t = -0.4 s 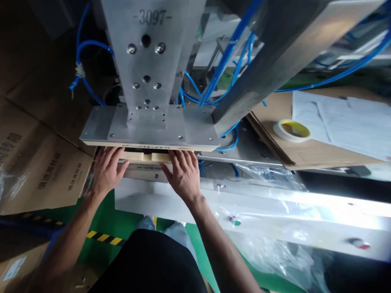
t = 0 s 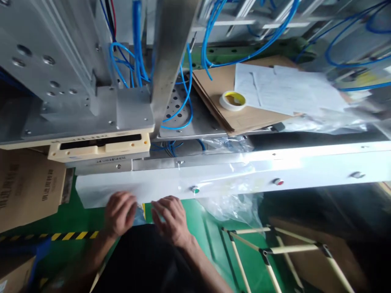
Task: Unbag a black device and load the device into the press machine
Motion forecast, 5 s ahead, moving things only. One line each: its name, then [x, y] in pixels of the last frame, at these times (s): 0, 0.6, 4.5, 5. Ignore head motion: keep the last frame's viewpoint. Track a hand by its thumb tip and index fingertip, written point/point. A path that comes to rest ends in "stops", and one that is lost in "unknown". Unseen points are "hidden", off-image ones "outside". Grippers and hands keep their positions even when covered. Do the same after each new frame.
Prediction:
long black device: hidden hidden [173, 278] [181, 283]
clear plastic bag: hidden hidden [173, 278] [181, 283]
left hand: [133, 202]/[137, 198] [199, 213]/[202, 199] outside outside
right hand: [155, 208]/[149, 202] [238, 184]/[241, 168] outside/[229, 289] [220, 285]/[221, 284]

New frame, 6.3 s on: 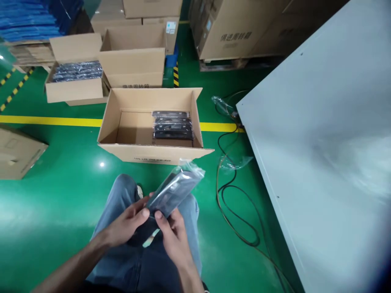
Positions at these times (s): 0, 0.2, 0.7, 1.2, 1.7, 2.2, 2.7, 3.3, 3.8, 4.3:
long black device: [168, 198] [156, 211] [143, 223] [146, 226] [148, 212] [124, 187] [111, 175] [108, 173] [106, 173] hidden
clear plastic bag: [172, 194] [160, 206] [148, 218] [151, 221] [152, 208] [124, 184] [111, 171] [108, 169] [106, 169] [113, 167]
left hand: [148, 206]/[160, 206] [140, 221]/[154, 221] [128, 239]/[142, 230] [132, 245]/[140, 229] [131, 238]/[138, 222] [104, 187]/[136, 203] [90, 183]/[129, 195] [86, 192]/[123, 195] [87, 189]/[122, 191] unknown
right hand: [157, 208]/[151, 194] [177, 213]/[182, 187] [187, 216]/[188, 208] [175, 213]/[183, 202] [186, 209]/[189, 200] [118, 258]/[127, 248] [129, 251]/[129, 250] [139, 244]/[135, 244] [135, 241]/[130, 247] [139, 240]/[133, 248]

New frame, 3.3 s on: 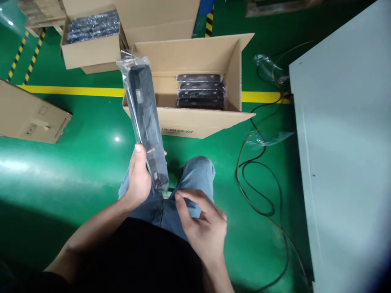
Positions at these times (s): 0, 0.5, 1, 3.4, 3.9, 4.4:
long black device: [148, 128] [147, 128] hidden [164, 134] [162, 147] [175, 170]
clear plastic bag: [147, 125] [145, 126] [148, 127] [164, 130] [166, 149] [182, 176]
right hand: [177, 194]/[174, 193] [172, 192]/[170, 195] [176, 192]/[172, 196] [166, 176]/[164, 177] [184, 172]/[181, 174] [209, 147]/[200, 153]

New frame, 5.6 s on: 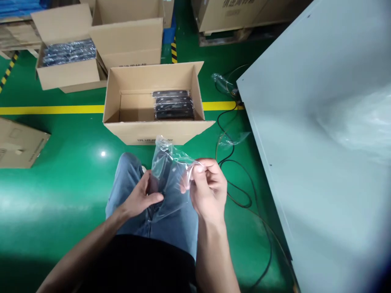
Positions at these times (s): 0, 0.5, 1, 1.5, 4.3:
long black device: [158, 175] [145, 167] [136, 167] [138, 155] [148, 118]
clear plastic bag: [172, 179] [165, 169] [162, 172] [163, 157] hidden
open cardboard box of bagged devices: [155, 104] [155, 104] [155, 104] [155, 104] [163, 122]
left hand: [165, 190]/[161, 175] [149, 169]/[148, 169] [135, 160]/[146, 158] [140, 157]/[141, 150] [170, 151]/[164, 147]
right hand: [195, 164]/[192, 168] [193, 160]/[197, 155] [173, 174]/[176, 166] [178, 155]/[182, 148] unknown

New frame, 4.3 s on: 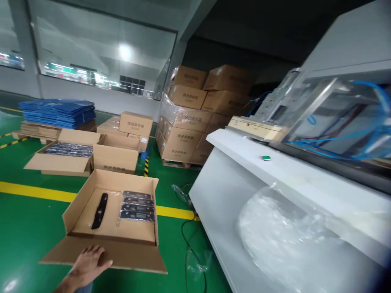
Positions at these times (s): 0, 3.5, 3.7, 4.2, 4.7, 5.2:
long black device: hidden [268, 130] [268, 130] [261, 132] [260, 138] [263, 133]
open cardboard box of bagged devices: [113, 218] [224, 147] hidden hidden hidden hidden
left hand: [108, 260]/[105, 254] [293, 176]/[279, 181] [266, 163]/[254, 164] [243, 137]/[235, 139] [248, 129]/[244, 132] [252, 132]/[251, 132]

